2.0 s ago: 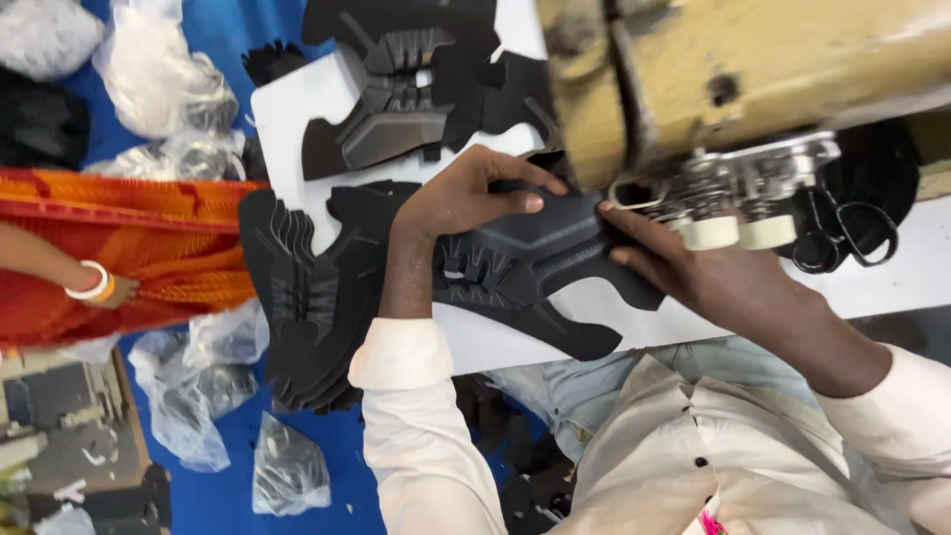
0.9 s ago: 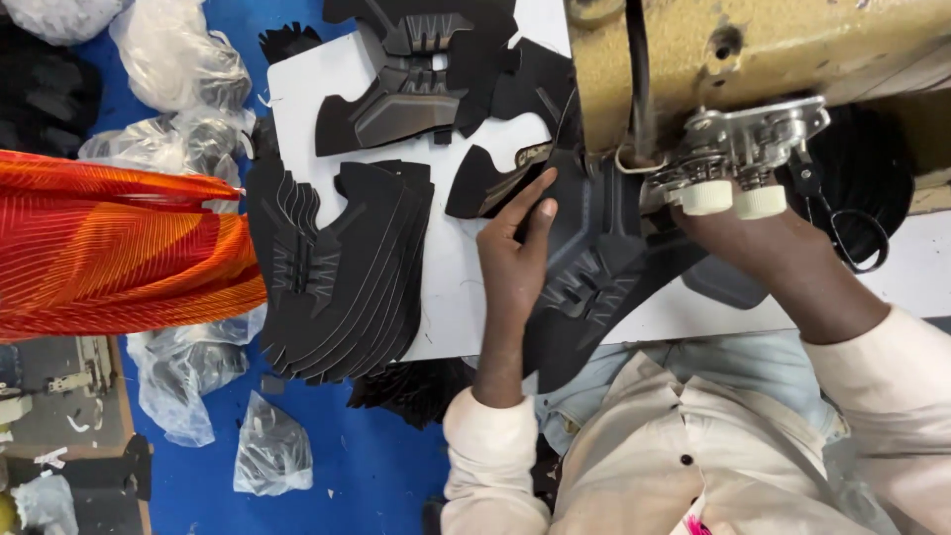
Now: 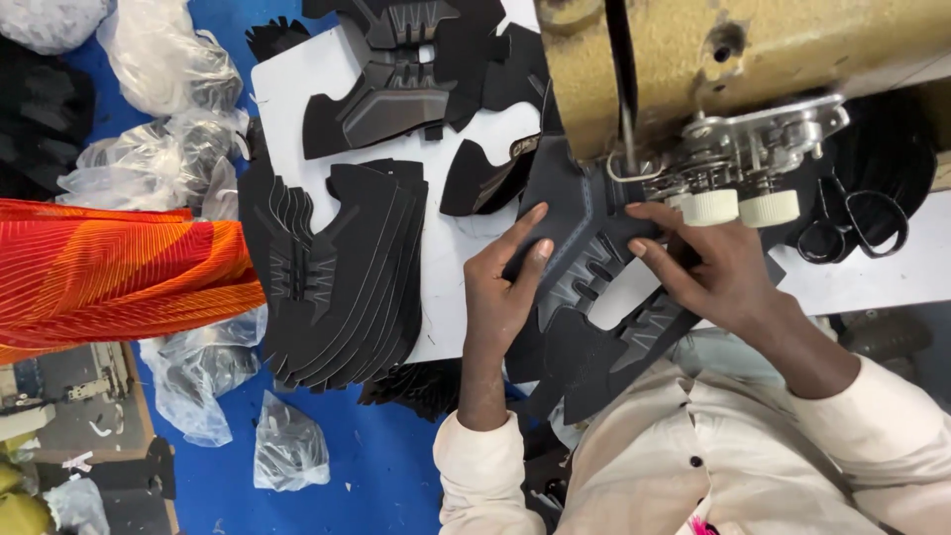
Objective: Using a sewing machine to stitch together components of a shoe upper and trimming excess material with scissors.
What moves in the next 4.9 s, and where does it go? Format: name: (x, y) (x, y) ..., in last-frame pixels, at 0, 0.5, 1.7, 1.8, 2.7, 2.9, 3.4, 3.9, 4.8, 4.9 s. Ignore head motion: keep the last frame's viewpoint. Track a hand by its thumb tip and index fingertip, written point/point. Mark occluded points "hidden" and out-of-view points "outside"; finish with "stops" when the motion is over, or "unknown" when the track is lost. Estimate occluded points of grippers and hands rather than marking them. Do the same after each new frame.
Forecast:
black-handled scissors: (841, 208) (841, 208) (841, 208) (841, 208) (817, 322) (633, 387) (506, 316) (493, 254) (752, 258) (727, 251)
black shoe upper with glossy panel: (612, 282) (613, 266) (612, 227) (617, 230) (622, 206) (622, 206) (622, 206) (622, 206) (613, 215) (598, 225)
black shoe upper with glossy panel: (501, 156) (501, 156) (501, 156) (501, 156) (446, 207) (421, 228) (451, 242) (449, 233) hidden hidden
left hand: (551, 246)/(542, 210) (544, 220)/(534, 185) (563, 216)/(531, 191) (562, 216)/(530, 183) (483, 161)/(480, 143) (463, 169)/(459, 147) (474, 175)/(474, 159) (475, 173)/(480, 157) (536, 245)/(482, 213) (545, 248)/(493, 223)
right hand: (636, 248)/(634, 211) (649, 227)/(639, 202) (710, 153)/(708, 109) (719, 156)/(716, 108) (856, 303)/(836, 288) (663, 371)/(668, 329) (526, 284)/(543, 236) (503, 237)/(512, 191) (784, 278)/(806, 237) (768, 269)/(784, 244)

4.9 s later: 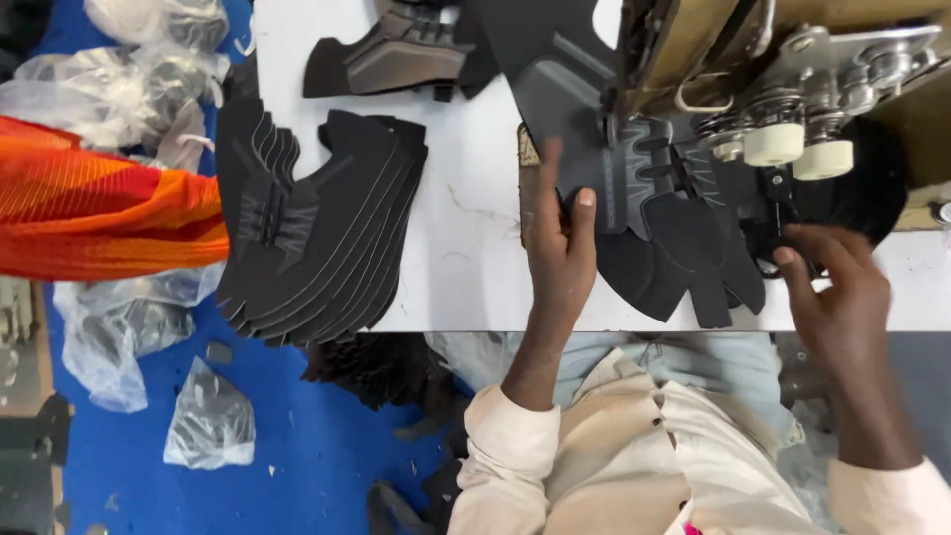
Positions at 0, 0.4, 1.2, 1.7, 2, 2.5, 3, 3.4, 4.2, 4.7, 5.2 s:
black shoe upper with glossy panel: (657, 166) (654, 161) (632, 142) (624, 135) (612, 128) (559, 69) (528, 114) stops
black shoe upper: (275, 215) (275, 215) (275, 215) (275, 215) (275, 215) (275, 215) (275, 215) (299, 216) (546, 325) (579, 331) (567, 320)
dark gray overlay panel: hidden hidden hidden (720, 232) (720, 232) (720, 232) (694, 206) (699, 226) (625, 308) (520, 267) (523, 266)
left hand: (579, 204)/(531, 168) (597, 191)/(573, 147) (575, 166)/(562, 130) (582, 130)/(590, 96) (589, 119)/(599, 87) (577, 130)/(572, 100) (391, 215)/(319, 184) (361, 262)/(296, 217) (528, 322)/(472, 289) (516, 305)/(522, 326) (527, 327)/(526, 301)
right hand: (774, 263)/(789, 242) (710, 252)/(721, 241) (707, 227)/(739, 182) (714, 206)/(733, 178) (727, 193)/(737, 169) (743, 163)/(744, 139) (685, 270)/(698, 226) (774, 257)/(766, 247) (674, 320)/(669, 303) (555, 285)/(552, 259) (594, 247)/(601, 209)

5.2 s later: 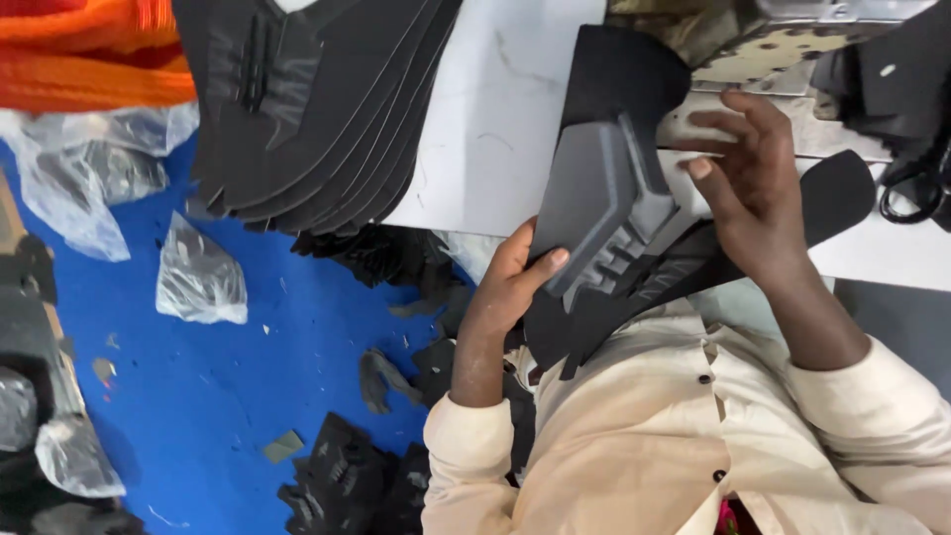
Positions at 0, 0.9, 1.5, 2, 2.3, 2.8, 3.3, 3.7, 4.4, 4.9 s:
black shoe upper: (632, 267) (619, 251) (705, 294) (793, 306) (709, 249) (731, 81) (771, 45) (836, 154) outside outside
dark gray overlay panel: (597, 193) (595, 198) (710, 282) (803, 297) (862, 182) outside outside outside outside outside
left hand: (566, 255)/(569, 218) (575, 213)/(551, 187) (631, 263)/(609, 245) (673, 260)/(669, 228) (707, 149)/(744, 108) (753, 16)/outside outside (721, 34)/outside (760, 123)/(780, 38) (737, 92)/(744, 24)
right hand: (689, 168)/(723, 114) (623, 225)/(655, 161) (771, 260)/(799, 174) (748, 249)/(735, 211) (792, 158)/(824, 111) (817, 130)/(827, 22) (765, 167)/(831, 18) (908, 84)/outside (795, 171)/(851, 91) (843, 138)/(864, 87)

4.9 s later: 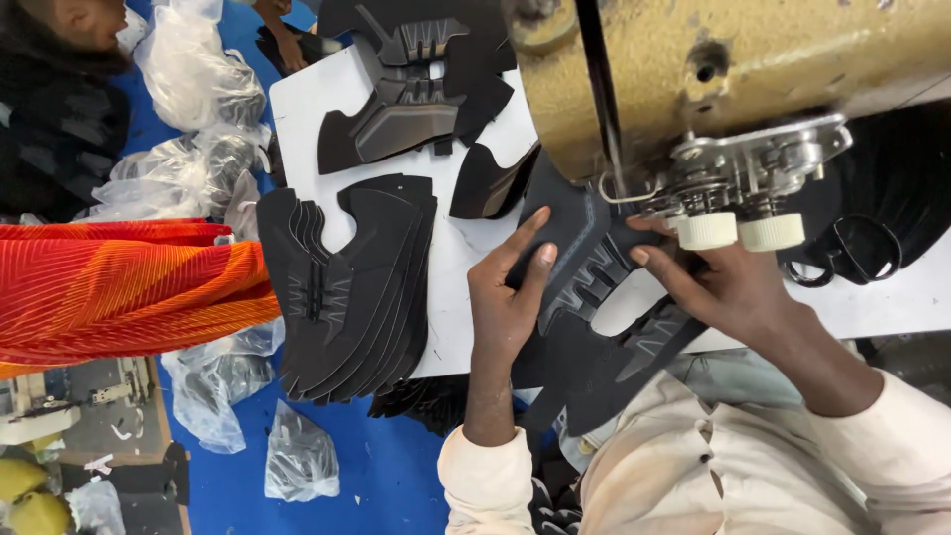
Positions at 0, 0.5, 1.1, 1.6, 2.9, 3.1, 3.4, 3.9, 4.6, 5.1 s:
black-handled scissors: (835, 242) (835, 242) (835, 242) (835, 242) (548, 253) (534, 223) (534, 211) (661, 356) (642, 345) (611, 328)
black shoe upper with glossy panel: (502, 175) (502, 175) (502, 175) (502, 175) (478, 173) (478, 164) (478, 162) (314, 130) (359, 101) (359, 101)
black shoe upper: (617, 297) (618, 289) (612, 248) (628, 240) (585, 251) (585, 251) (585, 251) (585, 251) (609, 233) (608, 219)
dark gray overlay panel: (568, 238) (563, 238) (520, 192) (531, 178) (501, 246) (501, 246) (501, 246) (501, 246) (510, 207) (512, 177)
left hand: (555, 250)/(545, 215) (548, 231)/(536, 196) (557, 233)/(528, 194) (565, 214)/(532, 182) (486, 161)/(483, 142) (489, 162)/(484, 141) (487, 161)/(485, 142) (337, 170)/(341, 145) (560, 261)/(546, 224) (551, 245)/(539, 208)
right hand: (643, 258)/(639, 226) (664, 240)/(657, 193) unknown

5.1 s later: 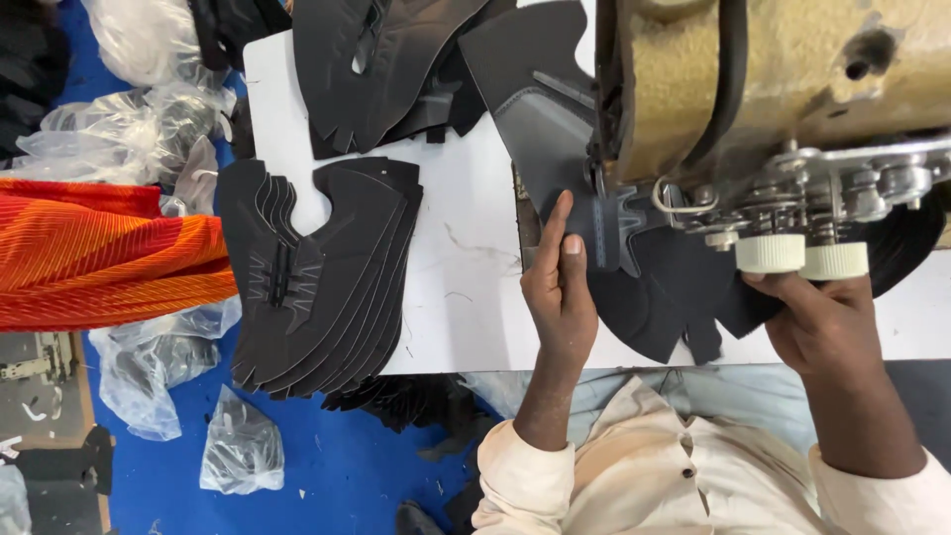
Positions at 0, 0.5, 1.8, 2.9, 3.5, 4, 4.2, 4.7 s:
black-handled scissors: (687, 349) (687, 349) (660, 285) (684, 302) stops
black shoe upper: (639, 215) (629, 202) (552, 160) stops
black shoe upper: (282, 279) (282, 279) (282, 279) (570, 367) (573, 397) (581, 403) (597, 391) (615, 391)
dark gray overlay panel: (553, 156) (564, 124) hidden hidden hidden hidden hidden hidden
dark gray overlay panel: hidden hidden hidden (780, 269) (646, 330) (557, 324) (554, 329) (576, 347)
left hand: (573, 237)/(563, 197) (573, 192)/(578, 155) (514, 225)/(501, 186) (579, 398)/(544, 358) (549, 380)/(539, 368) (543, 373)/(543, 350) (549, 382)/(538, 358) (559, 391)/(555, 365)
right hand: (757, 272)/(771, 246) (778, 223)/(786, 205) (688, 312)/(682, 278) (820, 296)/(811, 290) (677, 344)/(671, 319) (570, 357)/(568, 328) (607, 328)/(611, 310) (605, 352)/(606, 322)

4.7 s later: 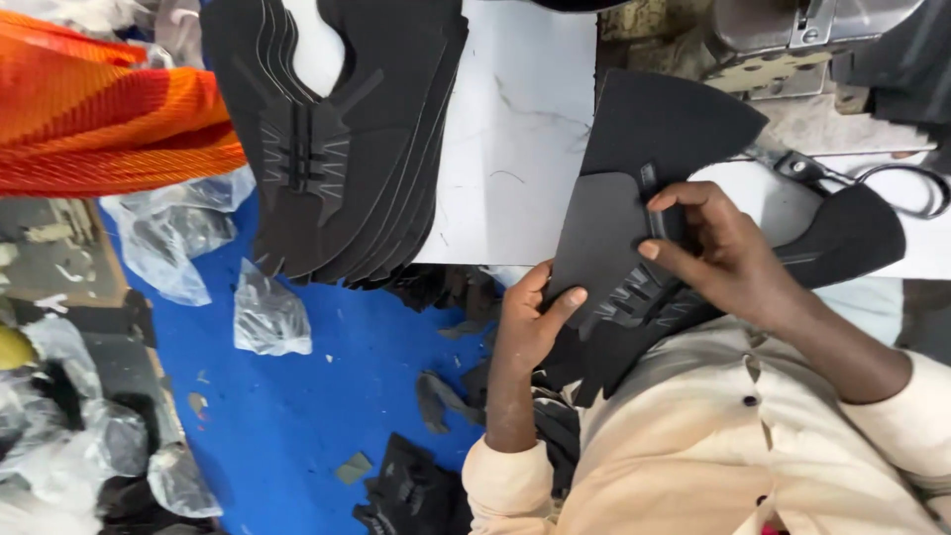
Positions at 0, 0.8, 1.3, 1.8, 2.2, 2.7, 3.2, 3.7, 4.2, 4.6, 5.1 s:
black shoe upper: (654, 297) (631, 293) (707, 294) (613, 223) (593, 118) (632, 102) (671, 183) (749, 219) (815, 236) (847, 198) (819, 163)
dark gray overlay panel: (609, 241) (622, 251) (693, 268) (693, 144) (675, 81) (683, 74) (680, 94) (697, 109) (706, 116) (705, 99) (677, 71)
left hand: (581, 292)/(579, 261) (591, 252)/(577, 247) (674, 277)/(665, 234) (711, 111)/(744, 69) (694, 36)/outside (690, 8)/outside (671, 25)/outside (709, 76)/(704, 11) (674, 134)/(671, 66) (688, 85)/(678, 14) (696, 37)/outside
right hand: (647, 249)/(655, 211) (667, 278)/(690, 209) (734, 266)/(725, 222) (815, 115)/(828, 61) (816, 124)/(811, 15) (769, 212)/(845, 14) (873, 123)/(842, 34) (827, 141)/(854, 92) (806, 168)/(816, 112) (818, 120)/(823, 68) (849, 86)/(851, 22)

